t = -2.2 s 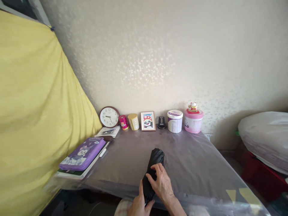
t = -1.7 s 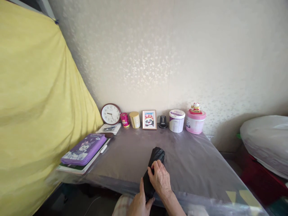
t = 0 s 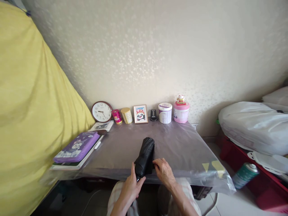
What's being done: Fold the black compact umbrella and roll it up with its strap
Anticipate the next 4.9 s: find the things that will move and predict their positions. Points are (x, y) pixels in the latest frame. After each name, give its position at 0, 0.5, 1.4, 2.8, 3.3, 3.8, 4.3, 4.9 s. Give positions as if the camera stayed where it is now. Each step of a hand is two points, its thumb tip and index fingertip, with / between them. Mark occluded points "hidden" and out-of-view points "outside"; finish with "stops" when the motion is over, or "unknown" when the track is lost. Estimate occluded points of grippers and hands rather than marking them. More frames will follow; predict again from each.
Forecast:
black compact umbrella: (144, 158) (144, 157) (138, 156) (147, 145) (165, 156) (150, 155) (145, 156) (146, 156)
left hand: (142, 176)/(132, 163) (138, 178)/(136, 161) (120, 178)/(127, 161) (133, 176)/(127, 188) (147, 184)/(139, 197) (140, 175)/(135, 183) (137, 173)/(135, 172) (140, 176)/(133, 163)
right hand: (157, 164)/(152, 164) (165, 156)/(160, 155) (170, 154)/(167, 153) (172, 152)/(168, 152) unknown

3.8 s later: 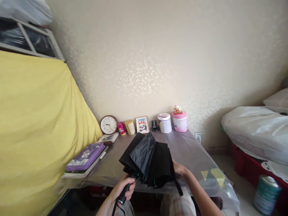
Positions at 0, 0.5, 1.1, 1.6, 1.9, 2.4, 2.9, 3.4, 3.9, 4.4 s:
left hand: (135, 178)/(131, 185) (134, 179)/(134, 178) (138, 183)/(132, 171) (134, 182)/(135, 169) (133, 181)/(136, 173) (134, 185)/(137, 174) (133, 184)/(136, 172) (130, 179)/(134, 169) (130, 185)/(134, 168) (132, 186)/(132, 173)
right hand: (164, 167)/(164, 169) (171, 167)/(174, 168) (171, 163)/(175, 167) (173, 170)/(177, 173) (167, 148)/(170, 151) (143, 138)/(141, 137) (142, 141)/(142, 141) (141, 138)/(143, 139) (141, 140)/(145, 141) (143, 143)/(146, 144)

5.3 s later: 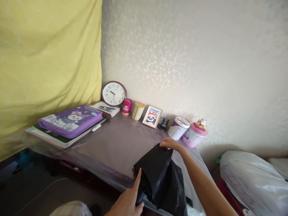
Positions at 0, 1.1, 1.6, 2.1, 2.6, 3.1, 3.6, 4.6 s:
left hand: (140, 204)/(138, 171) (140, 200)/(138, 173) stops
right hand: (160, 146)/(162, 147) (169, 144)/(164, 143) (170, 170)/(161, 166) (171, 159)/(166, 157) (150, 150)/(146, 150) (146, 150)/(143, 152) (144, 152)/(143, 155) (148, 161)/(146, 161)

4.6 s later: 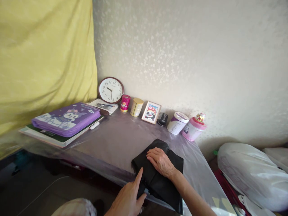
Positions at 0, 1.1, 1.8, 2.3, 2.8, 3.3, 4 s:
left hand: (143, 193)/(141, 168) (143, 190)/(141, 169) (145, 190)/(139, 168) (145, 190)/(140, 169) (145, 189)/(141, 168) (143, 188)/(141, 168) (142, 189)/(135, 163)
right hand: (149, 156)/(147, 156) (178, 149)/(175, 147) (185, 179)/(176, 172) (184, 180)/(178, 177) (173, 156)/(169, 154) (151, 143)/(148, 143) (145, 148)/(144, 149)

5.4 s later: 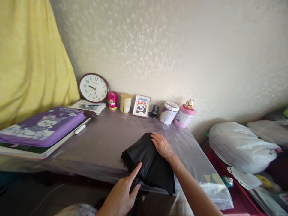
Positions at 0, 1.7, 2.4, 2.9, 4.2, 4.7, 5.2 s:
black compact umbrella: (148, 162) (154, 157) (150, 158) (148, 160) (144, 160) stops
left hand: (138, 184)/(140, 163) (139, 174)/(132, 157) (136, 175)/(129, 160) (134, 173)/(128, 160) (135, 183)/(129, 157) (135, 185)/(137, 163) (135, 183)/(131, 162)

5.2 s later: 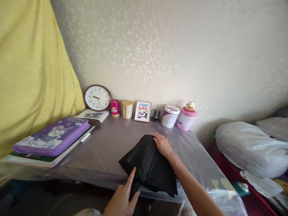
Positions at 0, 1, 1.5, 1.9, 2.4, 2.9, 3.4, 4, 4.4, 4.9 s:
left hand: (137, 190)/(133, 168) (136, 189)/(133, 171) (137, 184)/(135, 163) (138, 184)/(140, 163) (138, 181)/(137, 163) (138, 183)/(138, 170) (138, 182)/(138, 163) stops
right hand: (155, 139)/(152, 135) (138, 163)/(132, 160) (144, 152)/(140, 150) (144, 151)/(140, 150) (148, 138)/(145, 137) (129, 166)/(125, 170) (149, 144)/(146, 142) (177, 164)/(171, 158) (171, 160)/(165, 160) (149, 141)/(145, 140)

